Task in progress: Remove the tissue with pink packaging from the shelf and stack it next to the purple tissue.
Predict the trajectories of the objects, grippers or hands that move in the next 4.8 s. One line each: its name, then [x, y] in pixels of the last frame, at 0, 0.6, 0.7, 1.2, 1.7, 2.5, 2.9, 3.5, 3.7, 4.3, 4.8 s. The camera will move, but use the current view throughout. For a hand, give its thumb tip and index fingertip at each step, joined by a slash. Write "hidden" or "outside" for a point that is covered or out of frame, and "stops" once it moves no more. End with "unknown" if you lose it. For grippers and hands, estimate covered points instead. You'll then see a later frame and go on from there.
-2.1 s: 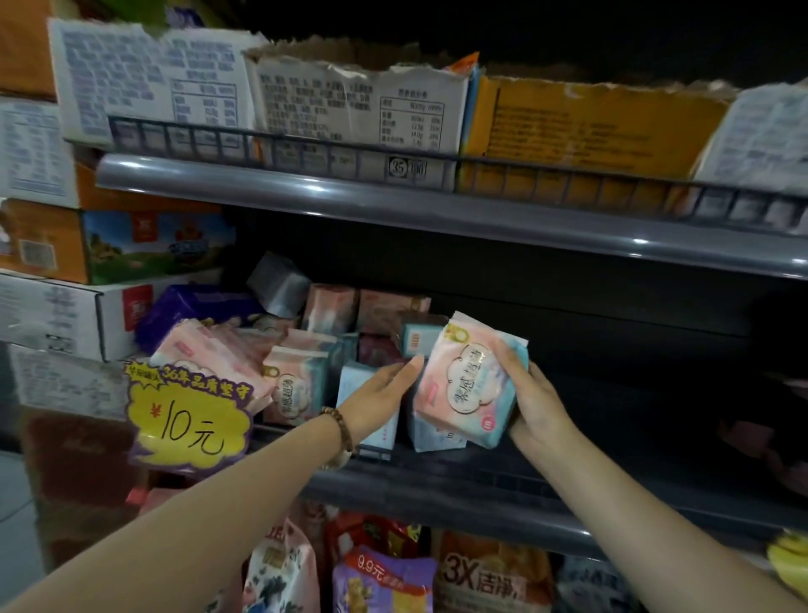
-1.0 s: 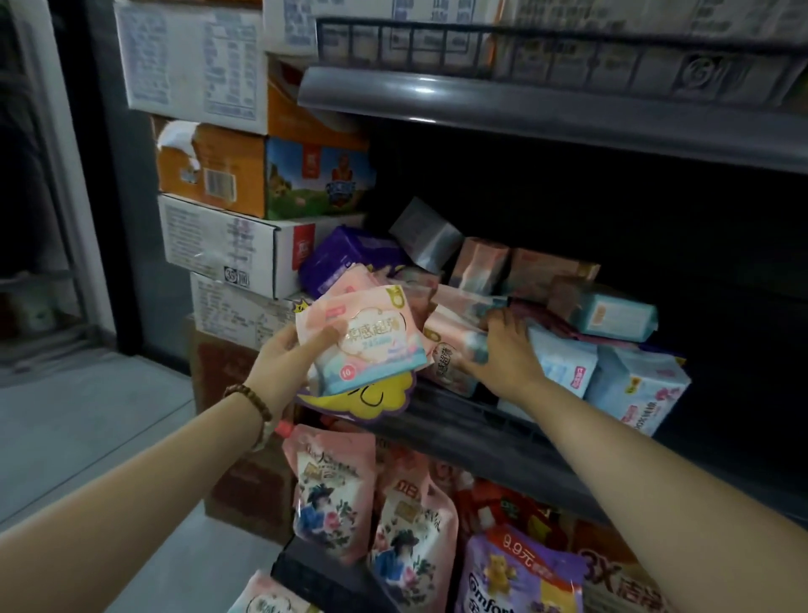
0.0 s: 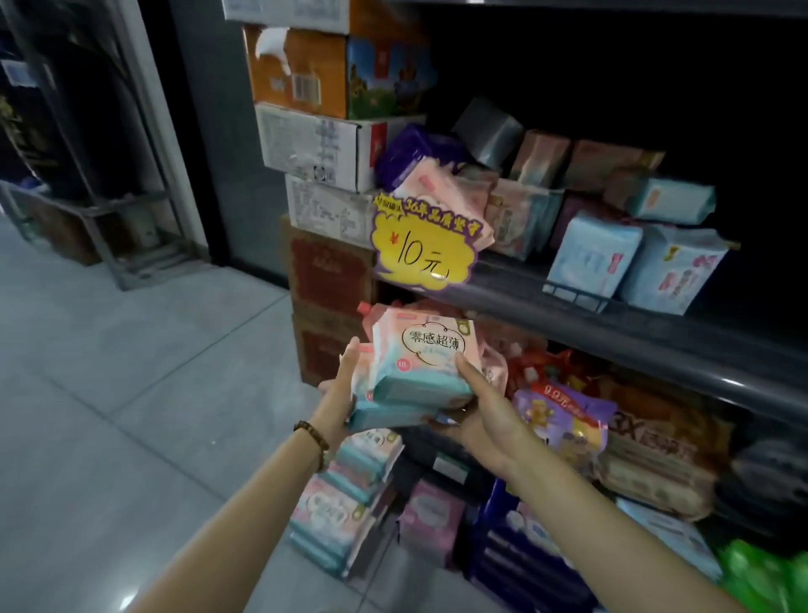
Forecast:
pink and teal tissue pack: [383, 406] [304, 491] [305, 497] [321, 503] [327, 507] hidden hidden hidden hidden hidden hidden
pink and teal tissue pack: [423, 358] [326, 458] [328, 466] [340, 478] [347, 483] stops
light blue tissue pack: [592, 260] [592, 260] [592, 260] [592, 260] [592, 260] [592, 260] [591, 256] [587, 257] [585, 230] [589, 262] [647, 510]
light blue tissue pack: [673, 269] [673, 269] [673, 269] [673, 269] [673, 269] [673, 269] [673, 269] [692, 266] [672, 267] [807, 243] outside
left hand: [358, 337]/[363, 367] [317, 440]/[314, 459] [320, 456]/[314, 471] [318, 468]/[314, 478] [321, 426]/[310, 427] [564, 315]/[535, 278] [645, 270]/[573, 207] [628, 255]/[594, 214] [626, 225]/[588, 181] [613, 251]/[524, 211] [683, 520]/[646, 514]
right hand: [451, 358]/[435, 366] [331, 473]/[332, 471] [324, 488]/[330, 480] [337, 489]/[338, 493] [373, 474]/[391, 471] [627, 342]/[636, 292] [698, 281]/[766, 250] [671, 280]/[725, 237] [652, 282]/[702, 242] [775, 256]/outside outside

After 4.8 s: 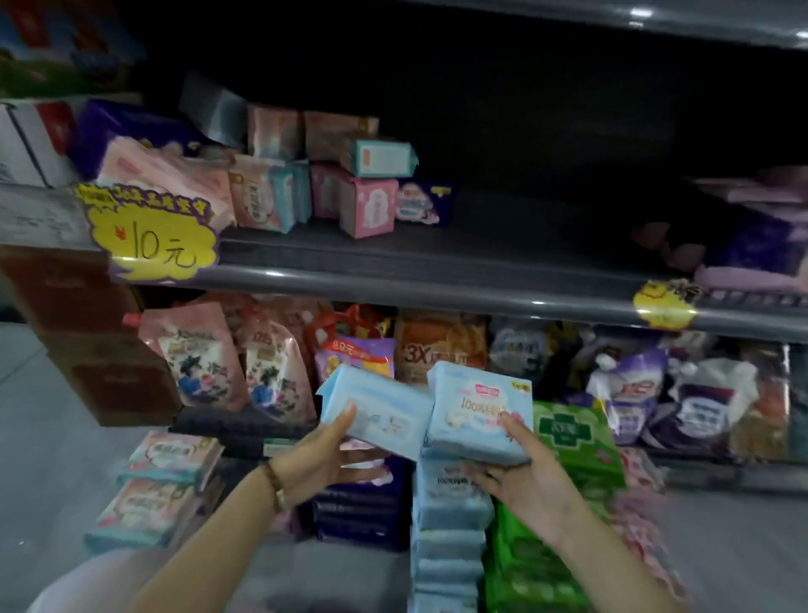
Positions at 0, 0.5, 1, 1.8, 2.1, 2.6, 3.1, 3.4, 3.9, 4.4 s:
light blue tissue pack: [376, 411] [399, 452] [418, 544] outside outside outside outside outside hidden hidden
light blue tissue pack: [478, 412] [505, 451] [457, 496] [455, 595] [453, 580] [453, 579] [453, 594] [453, 594] hidden hidden
left hand: [364, 405]/[383, 414] [391, 433]/[392, 427] [408, 457]/[409, 474] [439, 566]/[440, 597] [451, 566]/[445, 584] [442, 573]/[419, 571] [400, 501]/[378, 457] [372, 366]/[355, 328] [357, 226]/[334, 196] [354, 209]/[321, 187]
right hand: [490, 419]/[478, 414] [526, 449]/[502, 445] [481, 493]/[448, 499] [459, 607]/[454, 598] [460, 593]/[462, 577] [468, 584]/[480, 578] [484, 553]/[485, 530] [451, 392]/[452, 362] [421, 247]/[429, 221] [381, 212]/[413, 199]

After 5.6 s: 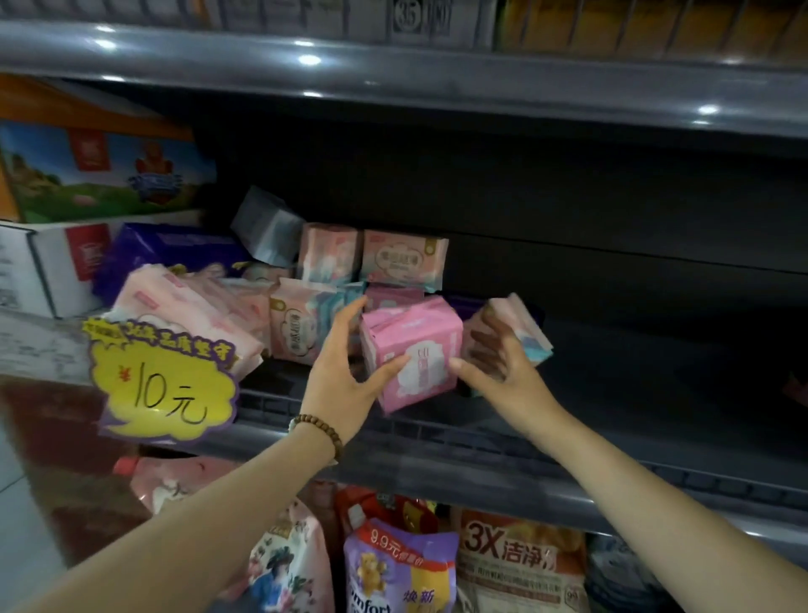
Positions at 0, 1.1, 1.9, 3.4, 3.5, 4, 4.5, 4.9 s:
small pink tissue pack: [412, 353] outside outside hidden hidden hidden outside outside
pink and teal tissue pack: [510, 334] [495, 375] [495, 375] [505, 368] [471, 380] [380, 339] outside outside
left hand: [411, 359]/[369, 296] outside outside [427, 374]/[399, 352] [426, 373]/[408, 368] [347, 316]/[349, 295] [40, 604]/[53, 597] outside
right hand: [445, 364]/[472, 319] outside outside [531, 359]/[533, 371] [497, 362]/[501, 368] [419, 348]/[422, 353] outside outside

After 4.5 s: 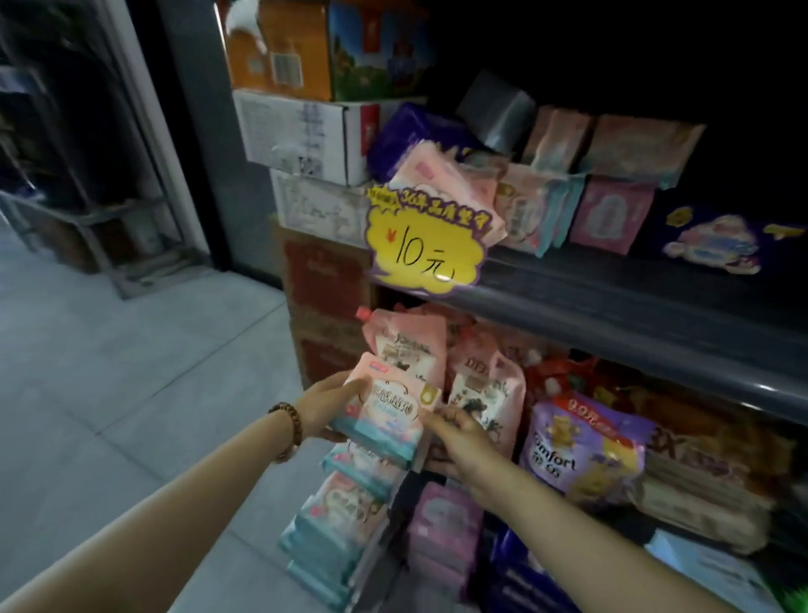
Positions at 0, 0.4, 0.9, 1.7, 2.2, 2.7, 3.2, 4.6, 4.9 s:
pink and teal tissue pack: [386, 407] [363, 452] [363, 462] hidden hidden hidden hidden [354, 457] [354, 457]
purple tissue pack: [722, 240] [722, 240] [722, 240] [722, 240] [722, 240] [717, 239] [797, 235] [586, 545] [588, 531]
left hand: [365, 376]/[367, 375] [337, 432]/[340, 435] [336, 436]/[322, 443] [619, 277]/[577, 239] [709, 243]/[669, 212] [701, 251]/[660, 213] [750, 200]/[672, 192] [541, 527]/[516, 506] [531, 473]/[516, 445]
right hand: [417, 412]/[423, 418] [381, 457]/[390, 459] [382, 466]/[398, 470] [679, 301]/[679, 264] [775, 265]/outside [730, 246]/[763, 239] outside [637, 576]/[644, 565] [647, 527]/[679, 497]

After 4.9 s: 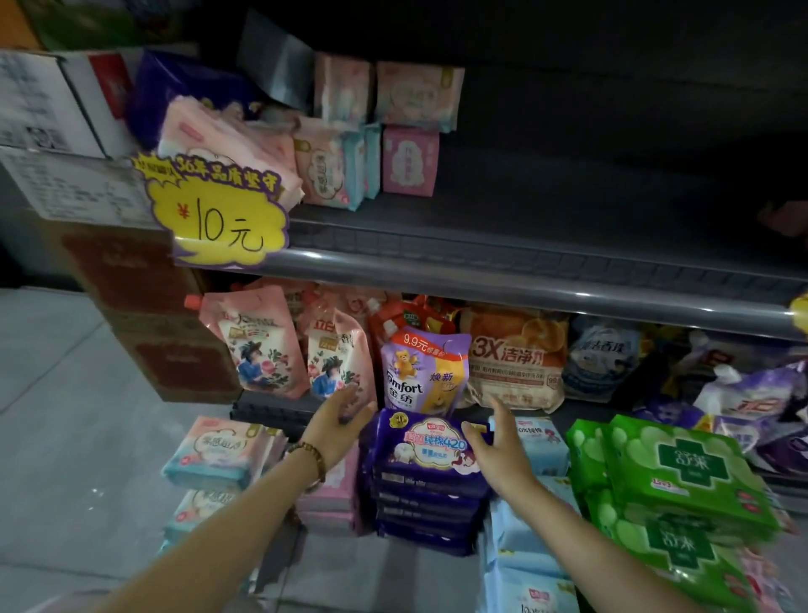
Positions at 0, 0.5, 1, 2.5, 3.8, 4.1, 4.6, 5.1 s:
pair of long pink and teal tissue packs: [227, 142] [227, 142] [235, 148] [308, 165] [184, 424] [190, 494] outside outside
left hand: [371, 409]/[360, 388] [241, 216]/[203, 173] [186, 127]/[157, 97] [285, 91]/[287, 148] [158, 402]/[189, 406] [166, 486]/[182, 498] [107, 596]/outside [156, 597]/outside
right hand: [462, 419]/[484, 389] [345, 231]/[369, 183] [200, 144]/[248, 113] [300, 159]/[307, 151] [262, 432]/[278, 403] [213, 506]/[215, 492] outside outside

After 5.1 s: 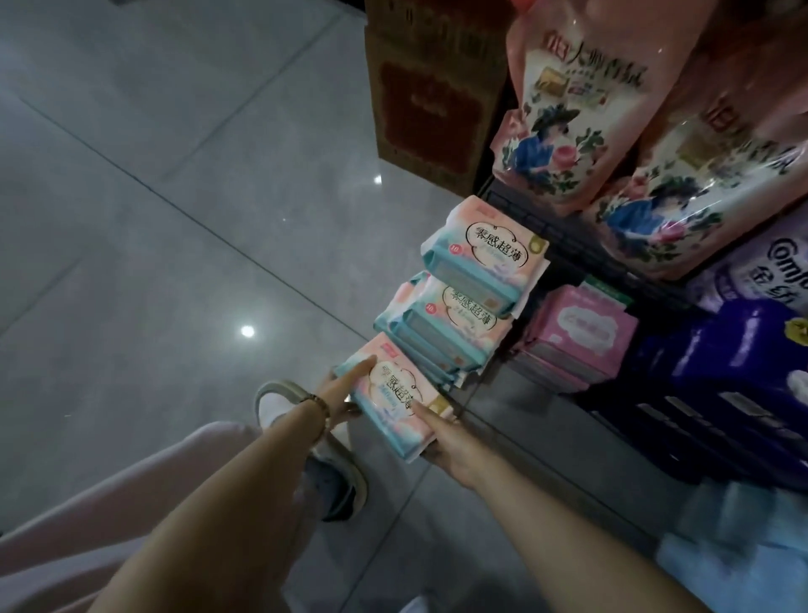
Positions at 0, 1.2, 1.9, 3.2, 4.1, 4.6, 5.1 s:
pair of long pink and teal tissue packs: [395, 396] [410, 460] hidden hidden hidden hidden hidden
left hand: [379, 360]/[372, 375] [490, 131]/[439, 67] unknown
right hand: [407, 409]/[403, 411] outside unknown

